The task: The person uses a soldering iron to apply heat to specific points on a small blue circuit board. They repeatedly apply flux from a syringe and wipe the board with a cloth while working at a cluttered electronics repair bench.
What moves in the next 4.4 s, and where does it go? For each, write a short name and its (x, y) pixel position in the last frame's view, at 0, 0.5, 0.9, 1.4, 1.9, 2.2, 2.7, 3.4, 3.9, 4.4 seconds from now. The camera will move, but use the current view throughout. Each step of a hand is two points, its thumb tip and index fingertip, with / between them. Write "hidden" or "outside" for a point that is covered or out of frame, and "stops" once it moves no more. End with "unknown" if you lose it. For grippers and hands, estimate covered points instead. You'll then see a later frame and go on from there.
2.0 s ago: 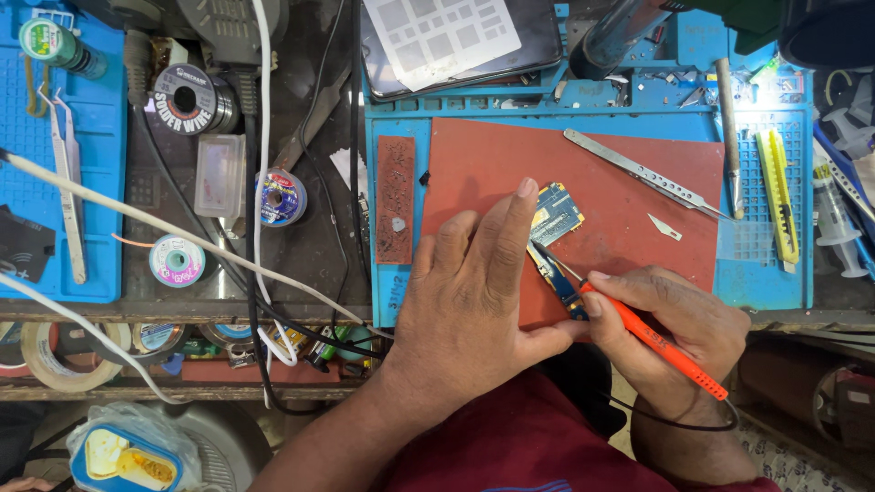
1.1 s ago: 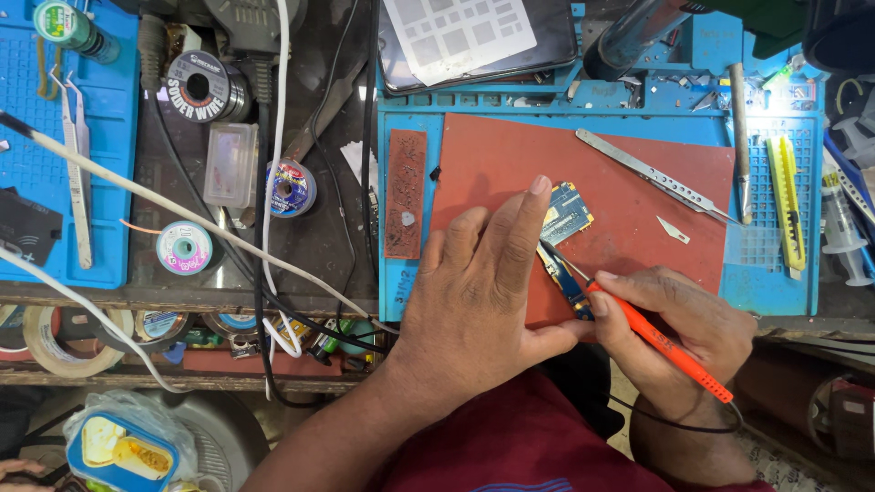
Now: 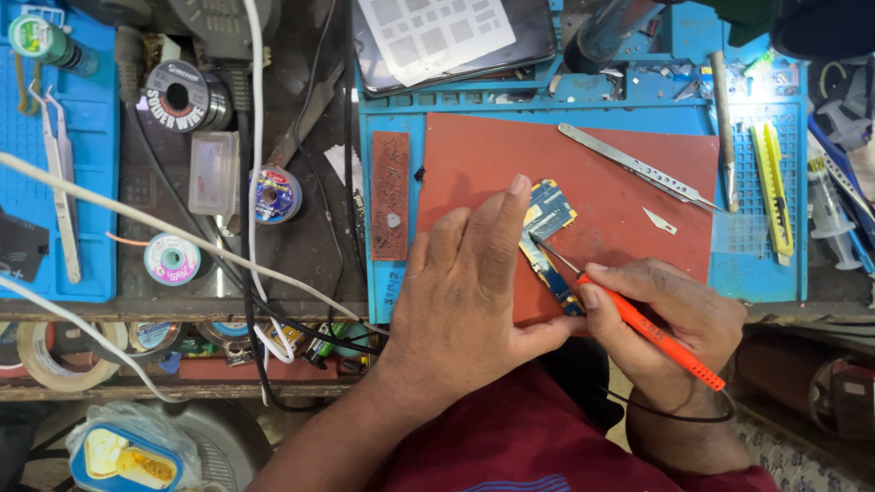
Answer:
orange soldering iron: (638, 321) (640, 313) (663, 317) (753, 333) (735, 253) (754, 326) outside outside outside outside
crumpled beige cloth: hidden hidden hidden outside outside outside outside outside outside (793, 218)
left hand: (579, 331)/(515, 183) (563, 327)/(516, 232) (558, 321)/(508, 201) (496, 280)/(518, 208) (329, 333)/(317, 339) (285, 335)/(270, 348) (386, 304)/(384, 315) (396, 313)/(397, 321) (493, 358)/(506, 360) (612, 412)/(608, 371)
right hand: (591, 285)/(602, 263) (582, 283)/(592, 261) (612, 282)/(622, 261) (782, 330)/(721, 283) (695, 232)/(705, 227) (726, 322)/(706, 276) outside outside (823, 184)/(853, 162) (804, 302)/(870, 306)

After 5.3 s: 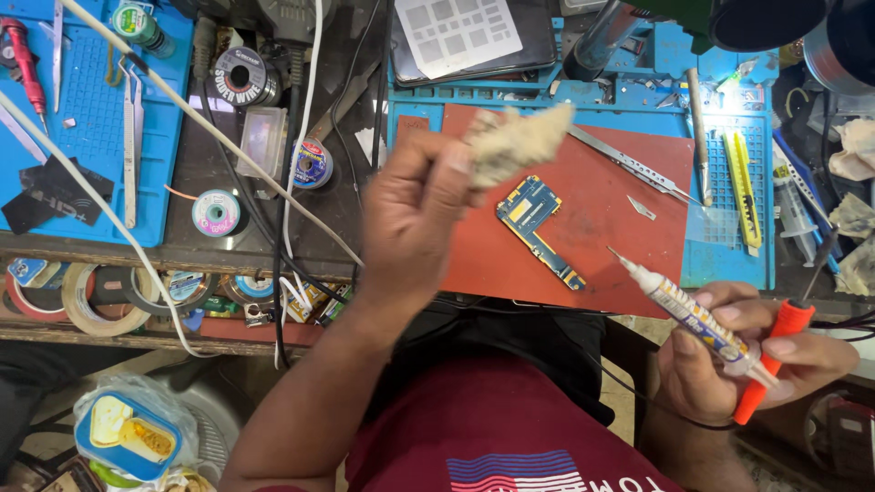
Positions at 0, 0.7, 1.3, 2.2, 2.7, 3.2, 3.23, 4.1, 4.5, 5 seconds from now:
orange soldering iron: (779, 342) (723, 308) (641, 376) (559, 383) (555, 375) (556, 375) (556, 375) (557, 374) (557, 374) (574, 368)
labelled flux syringe: (697, 321) (650, 282) (569, 320) (540, 304) stops
crumpled beige cloth: (513, 142) (359, 139) stops
left hand: (458, 159)/(468, 168) (489, 265)/(479, 224) (555, 324)/(563, 272) (520, 316)/(531, 289) (515, 302)/(527, 272) stops
right hand: (691, 334)/(779, 342) (649, 303)/(703, 304) (586, 432)/(618, 376) (512, 429)/(522, 373) (507, 401)/(525, 355) (509, 399)/(526, 355) (509, 399)/(526, 355) (509, 398)/(526, 355) (509, 396)/(527, 356) (523, 396)/(545, 346)

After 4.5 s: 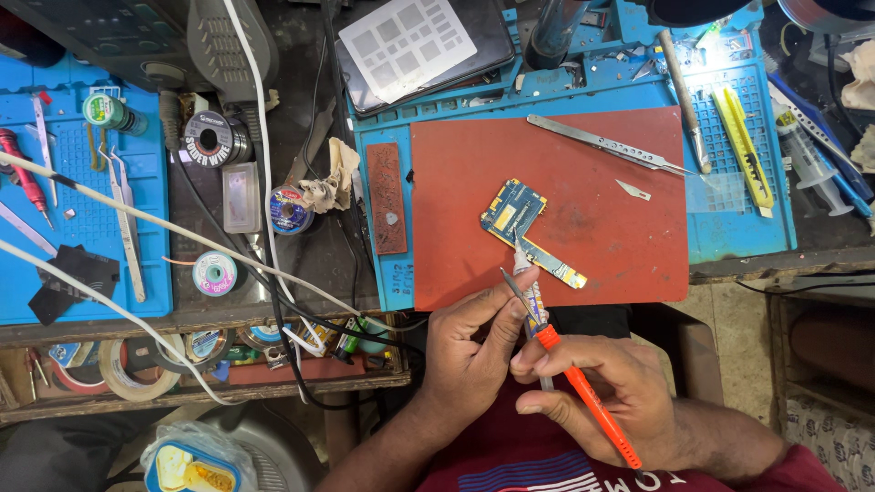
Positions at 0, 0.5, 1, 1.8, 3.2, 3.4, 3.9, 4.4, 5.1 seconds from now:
orange soldering iron: (574, 376) (590, 368) (680, 277) (859, 182) (619, 292) (620, 289) stops
labelled flux syringe: (533, 306) (537, 310) (586, 260) (823, 151) (792, 129) stops
left hand: (523, 307)/(533, 272) (518, 305)/(533, 270) (537, 325)/(531, 294) (592, 284)/(536, 223) (570, 299)/(489, 182) stops
right hand: (529, 404)/(540, 362) (543, 402)/(556, 349) (653, 303)/(655, 256) (786, 185)/(852, 156) (574, 266)/(581, 241) (575, 263)/(581, 237) (578, 255)/(583, 233) (577, 254)/(581, 234) (569, 260)/(578, 236)

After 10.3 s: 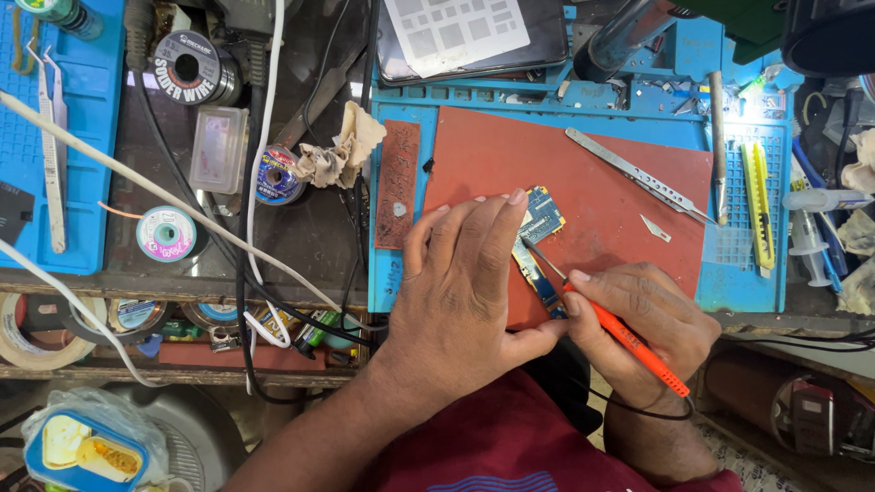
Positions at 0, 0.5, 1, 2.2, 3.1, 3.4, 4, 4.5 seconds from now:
orange soldering iron: (612, 327) (617, 324) (624, 320) stops
right hand: (570, 290)/(585, 269) (574, 288)/(588, 266) (578, 285)/(592, 263) (588, 275)/(601, 260) stops

